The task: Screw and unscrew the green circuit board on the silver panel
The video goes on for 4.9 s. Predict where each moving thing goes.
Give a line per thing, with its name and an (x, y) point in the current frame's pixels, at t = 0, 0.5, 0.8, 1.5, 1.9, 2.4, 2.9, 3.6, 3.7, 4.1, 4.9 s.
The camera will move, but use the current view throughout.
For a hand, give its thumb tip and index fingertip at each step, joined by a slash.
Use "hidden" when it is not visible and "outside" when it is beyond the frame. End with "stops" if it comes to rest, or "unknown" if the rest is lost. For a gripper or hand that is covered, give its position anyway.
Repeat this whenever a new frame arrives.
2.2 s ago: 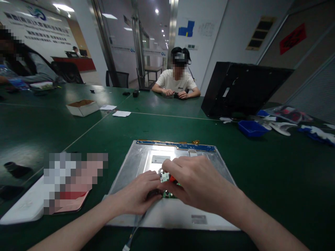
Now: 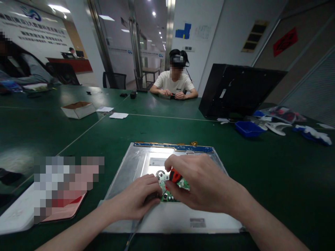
orange and black screwdriver: (174, 176) (198, 156) (202, 158) (195, 165) (207, 156) (209, 151) (208, 148) (206, 150) (207, 150) (208, 147) (209, 146)
left hand: (157, 199)/(162, 199) (157, 199)/(161, 200) (156, 199)/(162, 201) (155, 199)/(163, 200) (153, 201)/(159, 198) (155, 200)/(160, 199) (162, 168)/(163, 166) (164, 162)/(167, 163) (166, 161)/(167, 163) (177, 166)/(182, 168) (189, 171)/(195, 174)
right hand: (171, 181)/(169, 175) (195, 155)/(198, 150) (199, 154)/(203, 150) (192, 166)/(194, 158) (208, 151)/(212, 147) (209, 145)/(214, 142) (206, 147)/(213, 147) (204, 149)/(210, 149) (205, 149)/(211, 149) (207, 148)/(213, 147) (210, 147)/(215, 146)

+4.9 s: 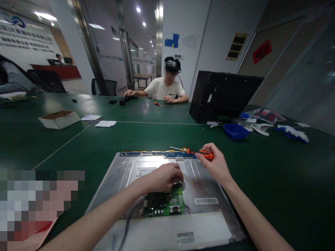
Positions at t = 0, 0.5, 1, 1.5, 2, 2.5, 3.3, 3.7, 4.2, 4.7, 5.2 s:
orange and black screwdriver: (196, 153) (200, 146) (201, 152) (196, 161) (188, 164) (186, 166) stops
right hand: (196, 154)/(202, 152) (198, 146)/(204, 143) (198, 155)/(201, 146) (195, 165)/(194, 157) (189, 168)/(187, 162) (184, 170)/(186, 164) (187, 169)/(185, 165) (185, 170)/(185, 166) (186, 169)/(185, 165) (185, 171)/(185, 166) (185, 171)/(186, 167)

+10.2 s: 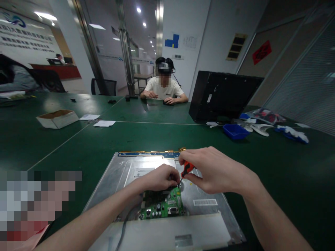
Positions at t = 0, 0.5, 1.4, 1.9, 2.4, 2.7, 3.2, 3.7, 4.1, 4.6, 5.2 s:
orange and black screwdriver: (186, 170) (186, 170) (186, 170) (185, 167) (186, 168) (185, 167) (185, 166) (188, 164) (190, 164) (193, 164) (201, 170)
left hand: (174, 185)/(179, 186) (175, 186)/(180, 186) (175, 186)/(180, 186) (175, 186)/(180, 186) (175, 185)/(178, 186) (174, 185)/(180, 186) (177, 182)/(179, 182) (158, 165)/(159, 166) (154, 173)/(156, 173) (150, 189)/(153, 189) (184, 211)/(184, 212)
right hand: (187, 173)/(186, 170) (187, 172)/(186, 170) (187, 172)/(185, 169) (183, 170)/(184, 167) (180, 172)/(186, 167) (182, 168)/(181, 164) (181, 169)/(184, 165) (185, 166)/(187, 161) (187, 164)/(189, 160) (195, 168)/(191, 161) (201, 160)/(203, 160)

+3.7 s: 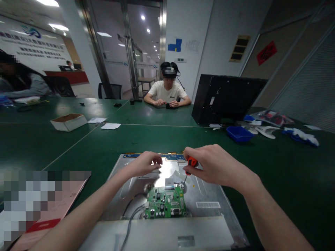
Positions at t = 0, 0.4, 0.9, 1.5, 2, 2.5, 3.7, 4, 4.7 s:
orange and black screwdriver: (190, 166) (193, 166) (195, 166) (203, 172) (203, 173) (206, 174) (212, 185) (199, 195) (196, 198)
left hand: (162, 167)/(162, 167) (158, 174)/(159, 175) (154, 189)/(157, 189) (187, 211)/(187, 213) (187, 218)/(188, 218) (183, 222)/(187, 218) (183, 218)/(187, 216) (184, 216)/(188, 214) (186, 215)/(189, 209)
right hand: (187, 167)/(189, 163) (190, 166)/(191, 162) (197, 170)/(193, 163) (204, 162)/(206, 162) (204, 165)/(205, 165) (207, 164)/(209, 164) (208, 183)/(210, 178) (204, 200)/(204, 199) (199, 203)/(201, 204)

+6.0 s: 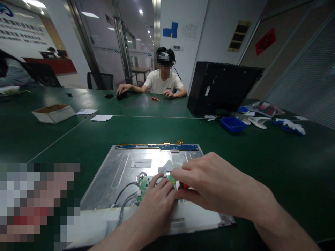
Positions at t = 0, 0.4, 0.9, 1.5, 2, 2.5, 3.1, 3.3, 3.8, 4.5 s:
right hand: (180, 188)/(183, 188) (181, 189)/(183, 189) (180, 194)/(183, 193) (187, 190)/(183, 190) (185, 188)/(179, 187) (182, 187)/(182, 187) (183, 194)/(181, 193) (183, 188)/(179, 187) (181, 191)/(180, 191) (184, 194)/(179, 194)

